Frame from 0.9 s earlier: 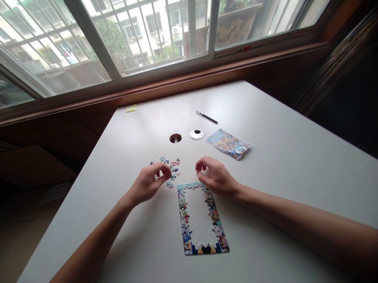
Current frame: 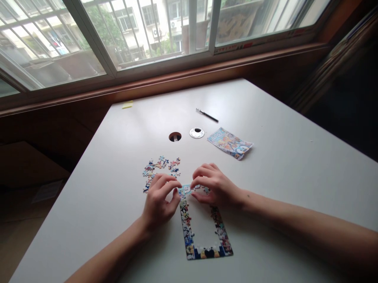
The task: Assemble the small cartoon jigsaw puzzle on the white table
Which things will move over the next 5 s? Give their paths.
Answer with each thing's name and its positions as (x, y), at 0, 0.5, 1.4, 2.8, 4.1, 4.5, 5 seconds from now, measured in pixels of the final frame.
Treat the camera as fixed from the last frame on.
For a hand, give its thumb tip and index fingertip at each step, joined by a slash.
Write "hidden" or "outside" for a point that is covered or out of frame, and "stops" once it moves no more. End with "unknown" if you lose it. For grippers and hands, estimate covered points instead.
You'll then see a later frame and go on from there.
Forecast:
left hand: (175, 191)/(181, 190) (181, 199)/(190, 198) (182, 201)/(190, 198) (185, 203)/(191, 197) (185, 206)/(192, 198) (178, 198)/(186, 197) (182, 201)/(191, 194)

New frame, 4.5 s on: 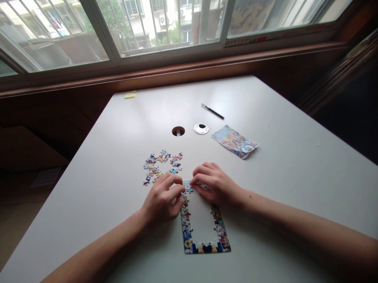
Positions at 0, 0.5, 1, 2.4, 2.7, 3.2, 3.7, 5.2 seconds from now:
left hand: (179, 193)/(187, 192) (183, 196)/(192, 190) (184, 196)/(192, 189) (181, 195)/(191, 190) (149, 162)/(153, 164) (146, 163)/(149, 164) (164, 177)/(170, 175) (191, 192)/(189, 191)
right hand: (195, 185)/(194, 186) (195, 185)/(194, 186) (196, 184)/(192, 185) (201, 181)/(192, 185) (206, 176)/(196, 180) (211, 172)/(206, 172) (211, 173)/(206, 172) (195, 196)/(196, 191)

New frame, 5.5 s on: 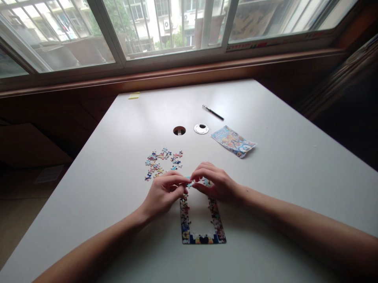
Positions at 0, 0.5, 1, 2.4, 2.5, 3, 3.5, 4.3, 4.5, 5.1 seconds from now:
light blue jigsaw piece: (190, 184) (191, 184) (189, 183) (188, 182) (188, 182) (188, 182) (195, 165) (190, 169) stops
left hand: (188, 186)/(190, 183) (187, 186)/(192, 184) (187, 185)/(186, 180) (185, 182)/(183, 178) (185, 182)/(183, 178) (185, 182)/(183, 178) (160, 161)/(160, 159) (163, 170)/(164, 170) (170, 176)/(165, 173) (166, 177)/(166, 178)
right hand: (194, 186)/(192, 181) (195, 185)/(194, 186) (194, 188)/(194, 184) (195, 181)/(194, 179) (194, 180)/(194, 180) (194, 179)/(194, 180) (199, 167)/(201, 168) (205, 166)/(206, 164) (205, 166)/(206, 165) (203, 168)/(202, 167)

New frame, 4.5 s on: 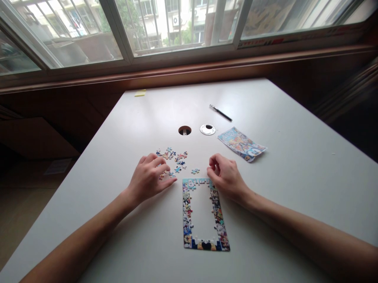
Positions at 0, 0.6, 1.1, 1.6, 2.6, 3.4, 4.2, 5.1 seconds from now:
light blue jigsaw piece: (172, 175) (174, 178) (192, 186) (193, 187) (194, 186) (200, 201) (197, 185) (198, 186)
left hand: (174, 177)/(168, 174) (169, 178)/(169, 179) (187, 186)/(187, 185) (187, 194)/(196, 193) (187, 194)/(194, 193) (196, 204)/(197, 201) (187, 190)/(195, 188) (190, 194)/(200, 191)
right hand: (211, 169)/(211, 167) (208, 171)/(207, 170) (197, 185)/(197, 186) (209, 184)/(208, 185) (209, 185)/(206, 186) (206, 205)/(204, 202) (207, 183)/(206, 185) (207, 186)/(206, 188)

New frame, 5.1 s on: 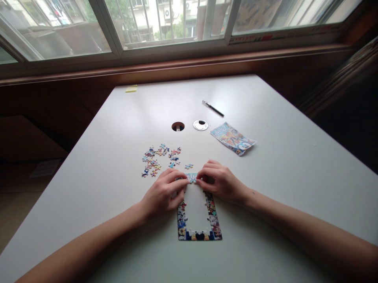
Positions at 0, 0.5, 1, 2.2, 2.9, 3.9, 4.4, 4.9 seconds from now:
blue patterned jigsaw piece: hidden hidden hidden (145, 159) (145, 159) (142, 157) (144, 159) (202, 177)
left hand: (184, 188)/(193, 185) (186, 189)/(195, 184) (185, 190)/(194, 185) (184, 202)/(181, 204) (139, 152)/(137, 152) (139, 161)/(141, 157) (143, 162)/(145, 160) (199, 184)/(199, 174)
right hand: (200, 180)/(199, 182) (199, 180)/(199, 182) (204, 177)/(198, 179) (209, 176)/(207, 177) (212, 165)/(213, 166) (211, 166)/(213, 167) (211, 166)/(213, 166) (203, 181)/(202, 176)

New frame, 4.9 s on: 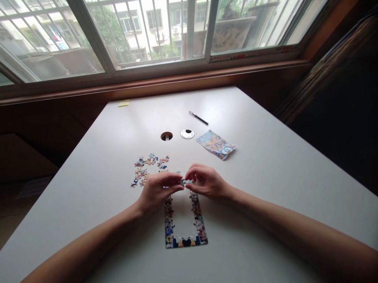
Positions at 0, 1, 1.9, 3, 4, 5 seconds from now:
left hand: (183, 190)/(183, 180) (176, 191)/(186, 187) (187, 190)/(187, 187) (187, 187)/(184, 183) (175, 184)/(182, 187) (177, 187)/(184, 189)

